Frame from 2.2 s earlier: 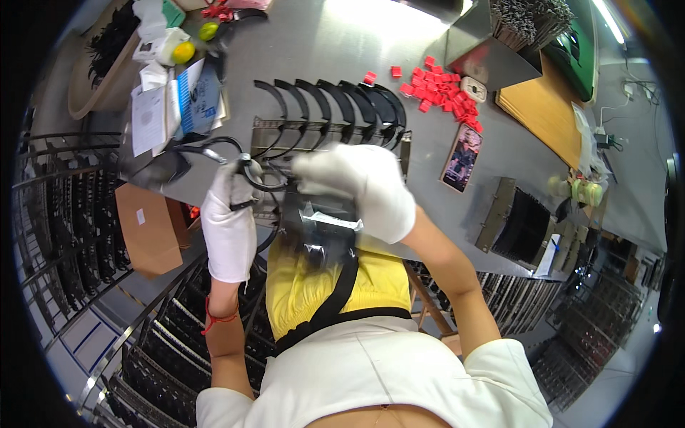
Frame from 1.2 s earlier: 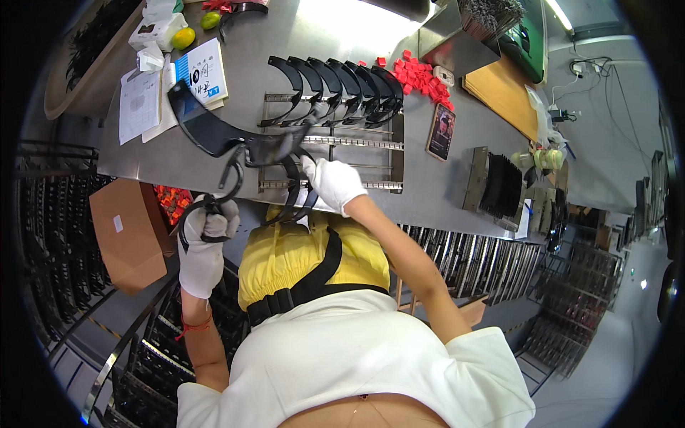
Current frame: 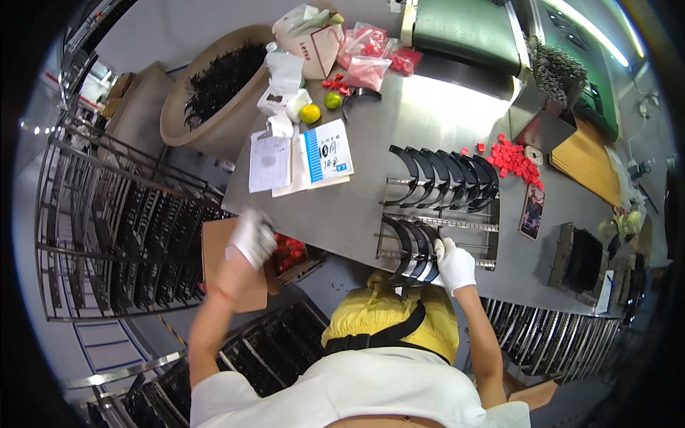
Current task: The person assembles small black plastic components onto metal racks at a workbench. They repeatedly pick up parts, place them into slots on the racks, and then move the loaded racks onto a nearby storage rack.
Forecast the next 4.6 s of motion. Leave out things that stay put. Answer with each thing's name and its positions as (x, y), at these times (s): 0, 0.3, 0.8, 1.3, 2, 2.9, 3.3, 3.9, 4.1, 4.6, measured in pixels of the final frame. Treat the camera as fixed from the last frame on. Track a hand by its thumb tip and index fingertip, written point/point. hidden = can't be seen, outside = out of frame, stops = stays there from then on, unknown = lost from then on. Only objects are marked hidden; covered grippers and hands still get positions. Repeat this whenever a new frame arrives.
small black plastic sprue: (255, 227) (204, 73) hidden hidden hidden hidden hidden hidden hidden hidden
thin metal rod with loop end: hidden hidden hidden hidden (225, 131) (318, 171) (326, 170) (376, 185) (397, 186) (413, 186)
left hand: (258, 209)/(262, 219) (220, 74)/(222, 74) (501, 82)/(496, 80) (520, 76)/(513, 77) (214, 123)/(221, 115) (300, 163)/(310, 165) (315, 163)/(324, 164) (357, 177)/(363, 181) (370, 178)/(374, 185) (360, 175)/(366, 180)
right hand: (436, 242)/(443, 245) (473, 228)/(475, 224) (488, 174)/(487, 180) (487, 178)/(487, 181) (460, 163)/(457, 144) (422, 172)/(410, 154) (422, 172)/(410, 154) (418, 172)/(406, 153) (423, 172)/(411, 151) (463, 166)/(458, 145)

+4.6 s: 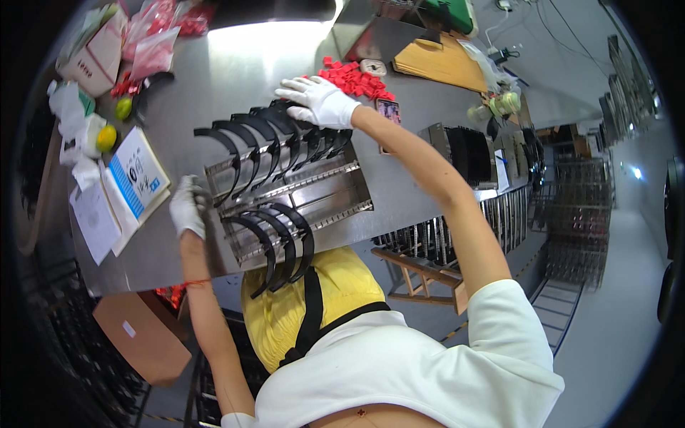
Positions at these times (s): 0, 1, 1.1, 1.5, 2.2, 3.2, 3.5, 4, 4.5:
thin metal rod with loop end: (244, 157) (254, 171) (256, 179) hidden hidden hidden hidden hidden hidden
small black plastic sprue: hidden hidden hidden hidden outside (232, 282) (224, 310) (276, 280) (173, 284)
curved black lens: hidden hidden hidden hidden outside (339, 214) (321, 221) (342, 234) (342, 234)
curved black lens: hidden hidden hidden hidden outside (198, 287) (193, 319) (289, 247) (350, 221)
left hand: (182, 176)/(191, 177) (201, 193)/(194, 185) (209, 204)/(202, 195) (201, 241)/(200, 233) (119, 213)/(117, 202) (221, 261)/(253, 253) (232, 290)/(239, 285) (282, 283)/(278, 267) (173, 281)/(161, 249)
right hand: (291, 113)/(278, 90) (296, 52)/(293, 56) (281, 16)/(284, 16) outside outside (325, 200)/(330, 197) (306, 207)/(314, 197) (317, 216)/(320, 206) (333, 202)/(337, 197)

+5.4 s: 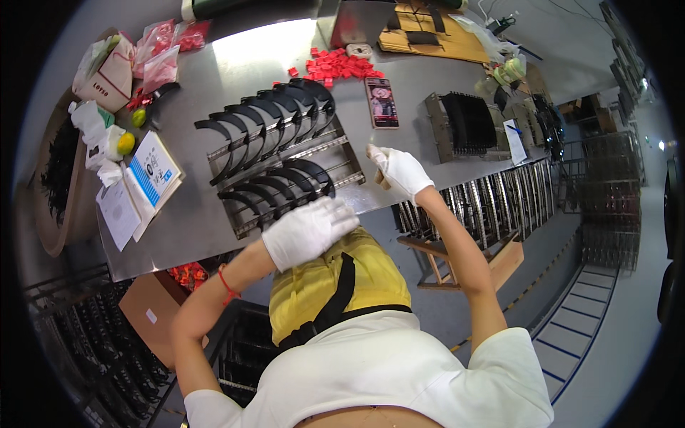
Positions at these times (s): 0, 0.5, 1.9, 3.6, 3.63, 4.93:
black cross-and-ring sprue: (417, 22) (417, 22) (367, 62) (433, 158) (432, 155) (366, 72)
dark visor lens with tabs: (438, 20) (438, 20) (519, 123) hidden hidden hidden
dark visor lens with tabs: hidden outside (430, 27) hidden hidden hidden
dark visor lens with tabs: (393, 20) (393, 20) (389, 15) (479, 85) (479, 85) (492, 128)
dark visor lens with tabs: (422, 39) (422, 39) (369, 147) (376, 109) (373, 114) (457, 128)
left hand: (333, 236)/(353, 217) (406, 215)/(405, 206) (486, 57)/(468, 44) (513, 107)/(520, 111) (514, 110)/(520, 113) (498, 73)/(499, 57)
right hand: (366, 150)/(371, 158) (448, 60)/(442, 69) (511, 127)/(509, 114) (513, 106)/(517, 79) (513, 104)/(515, 80) (503, 130)/(499, 122)

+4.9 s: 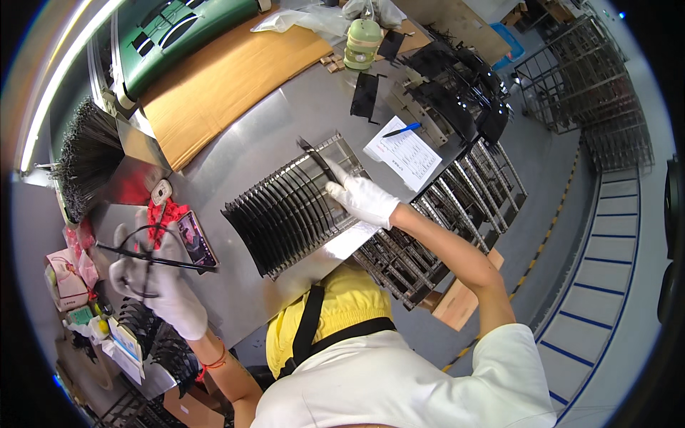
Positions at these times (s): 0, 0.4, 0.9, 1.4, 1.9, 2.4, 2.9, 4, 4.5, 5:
black cross-and-ring sprue: hidden hidden (458, 83) (457, 84) (275, 181) (237, 188) (194, 227) (149, 270) (214, 269) (183, 287)
dark visor lens with tabs: hidden hidden hidden hidden hidden (287, 154) (329, 177) (335, 194) hidden hidden
dark visor lens with tabs: hidden hidden hidden hidden (232, 94) (209, 131) (200, 166) (341, 143) hidden hidden
dark visor lens with tabs: hidden hidden hidden hidden (166, 220) (133, 207) (118, 237) (138, 218) (203, 197) (342, 143)
dark visor lens with tabs: hidden hidden hidden hidden (310, 302) (271, 286) (203, 325) (124, 365) (137, 299) (152, 323)
left hand: (163, 248)/(137, 243) (151, 181)/(118, 132) (302, 233)/(298, 198) (263, 228)/(269, 210) (296, 202)/(236, 136) (248, 188)/(224, 155) (169, 242)/(170, 193) (132, 258)/(162, 215) (177, 247)/(239, 227) (179, 269)/(202, 237)
right hand: (334, 190)/(326, 177) (318, 196)/(329, 178) (480, 86)/(481, 85) (478, 72)/(478, 75) (314, 153)/(301, 126) (311, 170)/(298, 145) (334, 191)/(332, 181) (344, 162)/(330, 135) (316, 203)/(317, 158) (340, 164)/(331, 134)

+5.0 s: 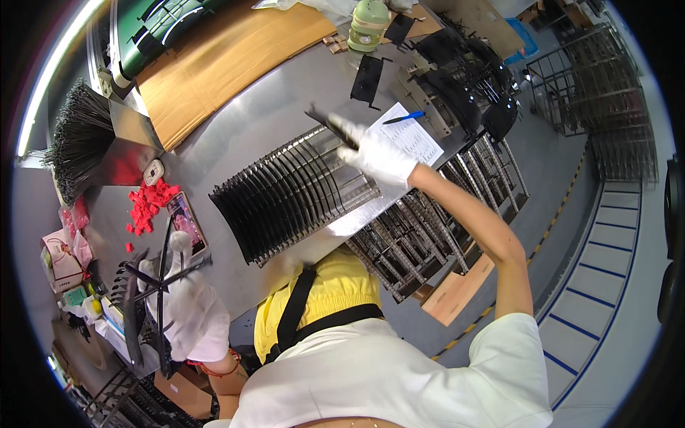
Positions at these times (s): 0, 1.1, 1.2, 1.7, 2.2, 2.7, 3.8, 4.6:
black cross-and-ring sprue: (161, 285) (56, 291) hidden hidden hidden hidden hidden hidden
dark visor lens with tabs: (132, 321) (336, 148) (329, 159) hidden hidden hidden hidden hidden
black cross-and-ring sprue: (168, 19) (168, 19) (168, 19) (168, 19) (168, 19) (164, 18) (173, 198) (174, 252)
dark visor lens with tabs: outside outside outside outside outside outside (336, 170) hidden
dark visor lens with tabs: (143, 2) (143, 2) (143, 2) (143, 2) (143, 2) outside (197, 125) (361, 139)
dark visor lens with tabs: (146, 44) (146, 44) (146, 44) (146, 44) (146, 44) (133, 38) (104, 209) (163, 172)
dark visor lens with tabs: (184, 33) (184, 33) (184, 33) (184, 33) (184, 33) (162, 31) (177, 303) (123, 306)
left hand: (157, 266)/(179, 232) (92, 242)/(68, 237) (75, 231)/(49, 221) (175, 118)/(182, 96) (178, 249)/(184, 239) (182, 245)/(187, 236) (144, 206)/(178, 152) (132, 231)/(194, 192)
right hand: (332, 152)/(325, 119) (350, 175)/(350, 166) (346, 182)/(348, 177) (323, 166)/(344, 137) (210, 28)/(222, 2) (206, 14)/outside (342, 177)/(343, 153) (353, 154)/(348, 126)

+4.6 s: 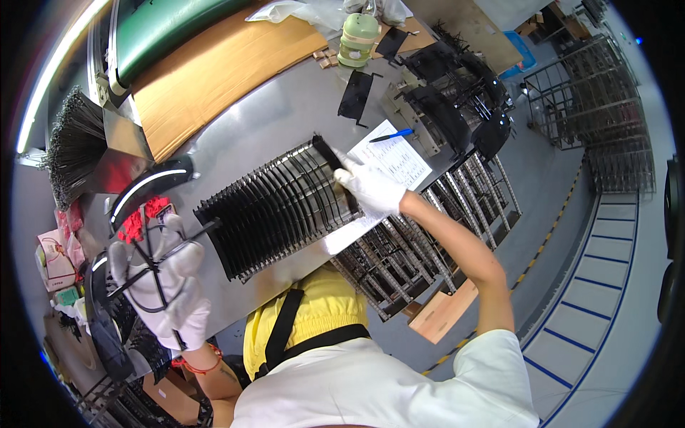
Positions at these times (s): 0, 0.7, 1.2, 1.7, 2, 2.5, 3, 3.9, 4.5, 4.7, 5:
black cross-and-ring sprue: (154, 267) (225, 275) (119, 289) (98, 253) (102, 251) (230, 242) hidden hidden hidden hidden hidden
dark visor lens with tabs: (148, 187) (225, 182) (345, 163) (333, 161) hidden hidden hidden hidden hidden hidden hidden
dark visor lens with tabs: (105, 316) (128, 273) (116, 334) (188, 321) (189, 321) (251, 188) (343, 173) (343, 175) (343, 175) hidden hidden
thin metal rod with loop end: hidden hidden hidden hidden hidden hidden hidden (50, 162) (97, 257) (163, 232) (157, 225)
left hand: (117, 244)/(173, 211) (181, 230)/(247, 242) (116, 275)/(126, 249) (97, 271)/(100, 220) (111, 280)/(95, 245) (256, 233)/(242, 223) (214, 99)/(179, 24) (66, 164)/(62, 161) (77, 250)/(83, 243) (134, 240)/(144, 235) (137, 231)/(147, 226)
right hand: (338, 174)/(335, 144) (308, 194)/(308, 136) (353, 190)/(345, 166) (353, 194)/(354, 187) (338, 186)/(349, 177) (287, 218)/(260, 182) (351, 199)/(353, 188) (350, 195)/(366, 173) (356, 146)/(347, 133) (246, 157)/(238, 147) (216, 203)/(197, 197)

